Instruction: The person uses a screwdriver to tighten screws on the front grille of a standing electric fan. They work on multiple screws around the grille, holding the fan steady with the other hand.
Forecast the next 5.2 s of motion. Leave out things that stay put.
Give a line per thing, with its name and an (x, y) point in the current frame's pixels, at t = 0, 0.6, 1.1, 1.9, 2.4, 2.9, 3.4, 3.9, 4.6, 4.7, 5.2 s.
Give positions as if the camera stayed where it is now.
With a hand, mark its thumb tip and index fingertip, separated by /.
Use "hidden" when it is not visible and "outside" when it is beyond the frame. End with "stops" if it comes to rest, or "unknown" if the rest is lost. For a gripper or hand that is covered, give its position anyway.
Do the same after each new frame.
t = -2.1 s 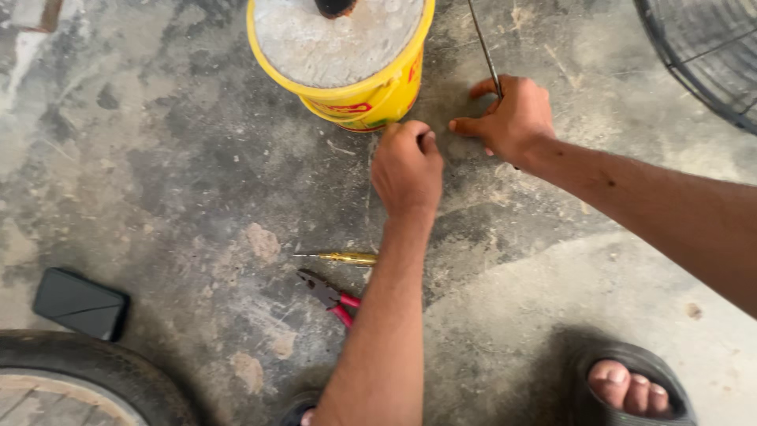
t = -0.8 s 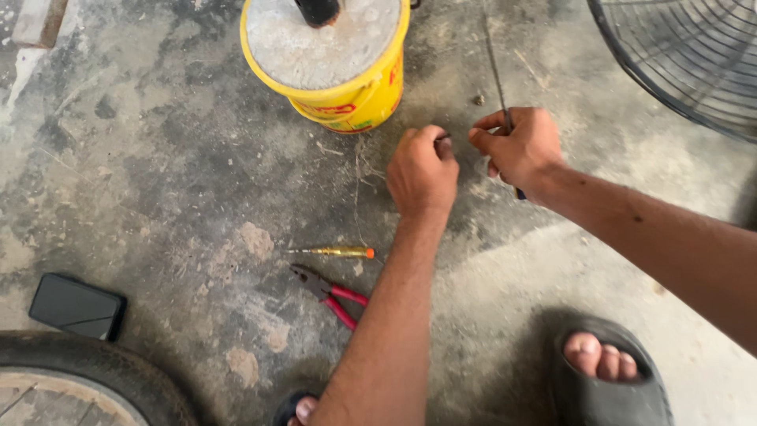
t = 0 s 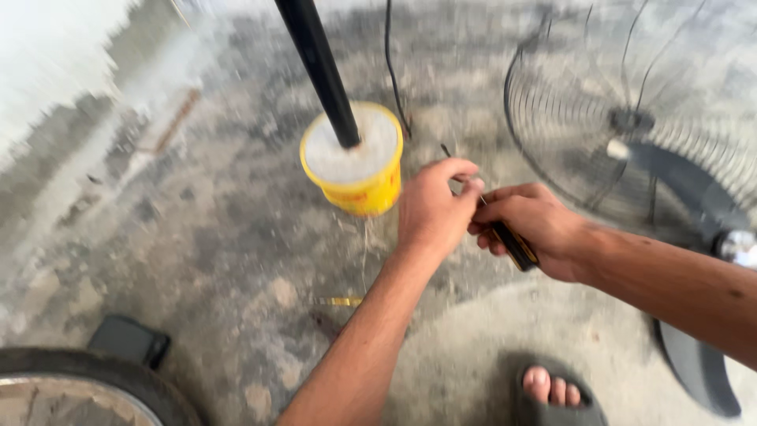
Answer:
black and yellow screwdriver: (502, 231) outside outside outside outside outside outside outside outside outside outside
black standing fan with wire grille and yellow bucket base: (339, 112) (339, 112) (339, 112) (339, 112) outside outside outside outside outside outside outside
left hand: (475, 185)/(470, 169) (394, 99)/(388, 103) outside unknown
right hand: (476, 210)/(467, 219) outside outside outside outside outside outside outside outside outside outside

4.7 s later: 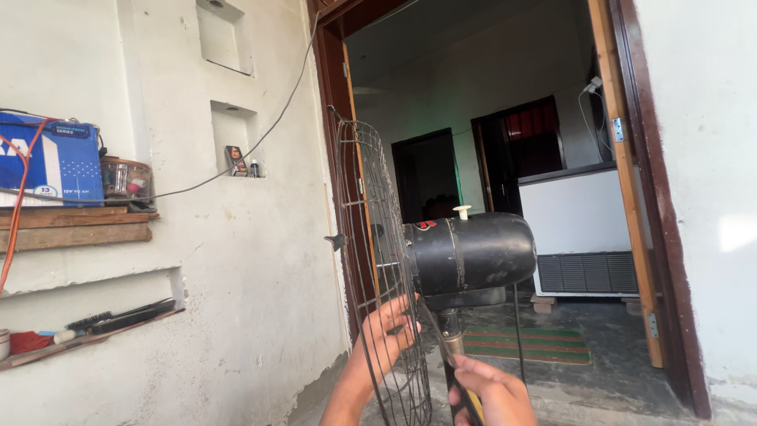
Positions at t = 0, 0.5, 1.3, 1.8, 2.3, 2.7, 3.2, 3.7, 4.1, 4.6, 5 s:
black and yellow screwdriver: (458, 379) (456, 385) (459, 392) (454, 381) (456, 381) (458, 384) (456, 381) (455, 390) (454, 380) (456, 397) (462, 418)
left hand: (419, 328)/(414, 298) (404, 317)/(410, 298) (415, 310)/(419, 295) (415, 311)/(417, 295) (416, 309)/(418, 293) (422, 314)/(421, 295) (418, 310)/(422, 296) (414, 309)/(422, 297) (417, 307)/(423, 293) stops
right hand: (463, 374)/(455, 364) (462, 371)/(446, 366) (464, 374)/(440, 365) (460, 371)/(438, 361) (464, 376)/(442, 364) (469, 375)/(444, 364) (462, 369)/(439, 357) (449, 382)/(441, 365) (440, 383)/(450, 361) (455, 379)/(438, 369) (448, 392)/(445, 377)

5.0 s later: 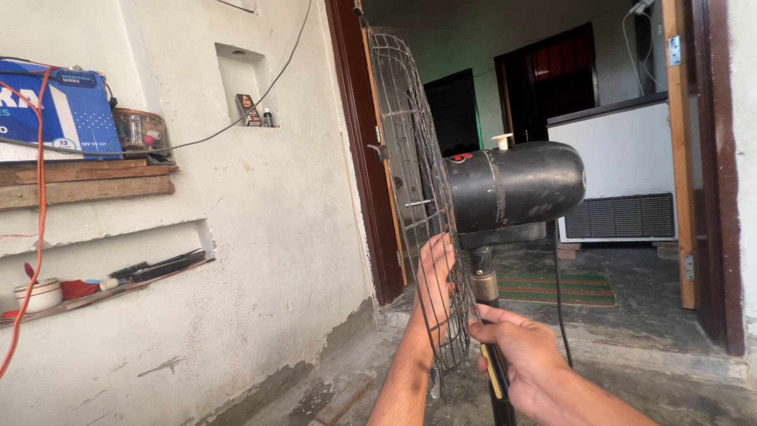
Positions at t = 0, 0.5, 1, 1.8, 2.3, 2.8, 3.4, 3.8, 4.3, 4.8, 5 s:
black and yellow screwdriver: (488, 350) (486, 345) (479, 350) (483, 338) (486, 339) (484, 340) (484, 342) (481, 342) (486, 332) (472, 331) (476, 337)
left hand: (446, 243)/(447, 233) (446, 242)/(447, 233) (446, 247)/(451, 234) (441, 246)/(445, 232) (428, 232)/(443, 222) (433, 236)/(441, 210) (304, 157)/(344, 147) (457, 217)/(457, 178) (417, 276)/(438, 230) (379, 275)/(404, 203) (379, 270)/(385, 178)
right hand: (475, 327)/(471, 314) (483, 321)/(472, 315) (476, 321)/(474, 313) (472, 301)/(469, 297) (472, 293)/(471, 293) (470, 293)/(467, 292) (474, 295)/(471, 294) (470, 296)/(469, 294) (473, 273)/(465, 279) (462, 279)/(461, 273) (460, 275)/(456, 273)

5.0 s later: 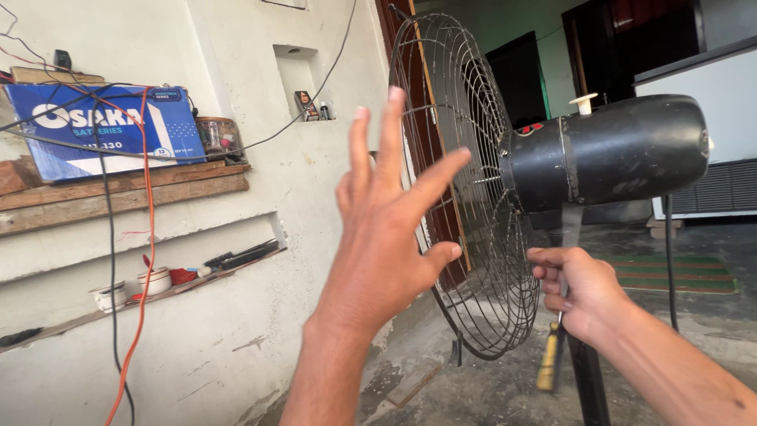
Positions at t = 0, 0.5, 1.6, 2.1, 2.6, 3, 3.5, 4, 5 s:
black and yellow screwdriver: (558, 322) (541, 296) (539, 299) (539, 301) (570, 237) (581, 317) (552, 333) stops
left hand: (462, 251)/(470, 158) (445, 221)/(371, 133) (474, 243)/(489, 231) (489, 245)/(498, 236) (600, 313)/(572, 253) (594, 325)/(606, 331) (537, 325)/(563, 327) (538, 337)/(557, 341) (531, 333)/(578, 345)
right hand: (537, 258)/(533, 255) (520, 222)/(529, 232) (517, 210)/(532, 226) (517, 210)/(535, 225) (571, 205)/(540, 229) (548, 227)/(534, 219) (530, 229)/(526, 230) (524, 225)/(524, 226) (525, 224)/(528, 229)

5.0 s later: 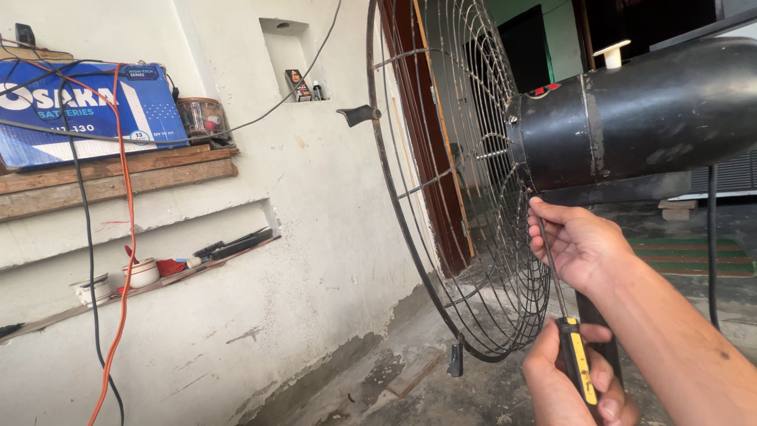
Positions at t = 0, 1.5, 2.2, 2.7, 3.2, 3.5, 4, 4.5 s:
black and yellow screwdriver: (565, 322) (561, 318) (555, 314) (541, 306) (528, 297) (537, 300) (538, 301) (531, 301)
left hand: (542, 323)/(596, 336) (531, 311)/(590, 317) (539, 322)/(588, 344) (541, 326)/(550, 349) (510, 319)/(556, 341) (519, 324)/(560, 344) (517, 332)/(560, 348) (518, 337)/(543, 355)
right hand: (535, 203)/(538, 209) (529, 194)/(531, 198) (529, 191)/(535, 196) stops

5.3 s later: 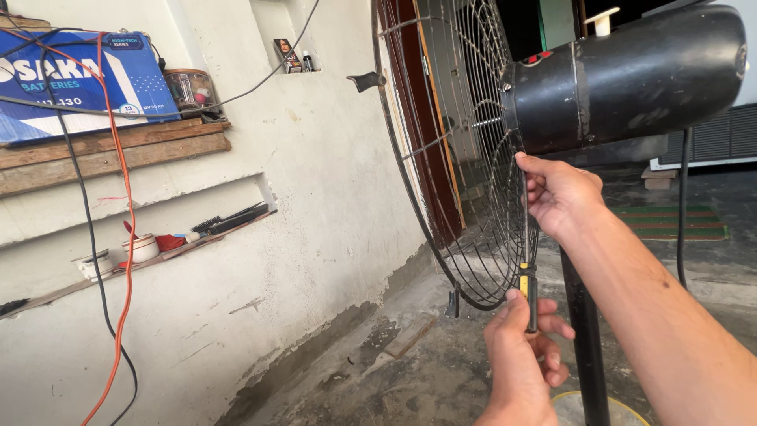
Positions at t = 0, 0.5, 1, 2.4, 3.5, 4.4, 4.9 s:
left hand: (511, 288)/(548, 309) (517, 307)/(549, 332) (518, 308)/(560, 319) (511, 295)/(562, 312) (525, 297)/(541, 312) (525, 295)/(549, 312) (504, 292)/(552, 314)
right hand: (520, 157)/(530, 162) (524, 161)/(531, 167) (531, 164)/(532, 168) (528, 188)/(523, 191) (524, 189)/(524, 190) (521, 185)/(522, 188) (526, 190)/(522, 186)

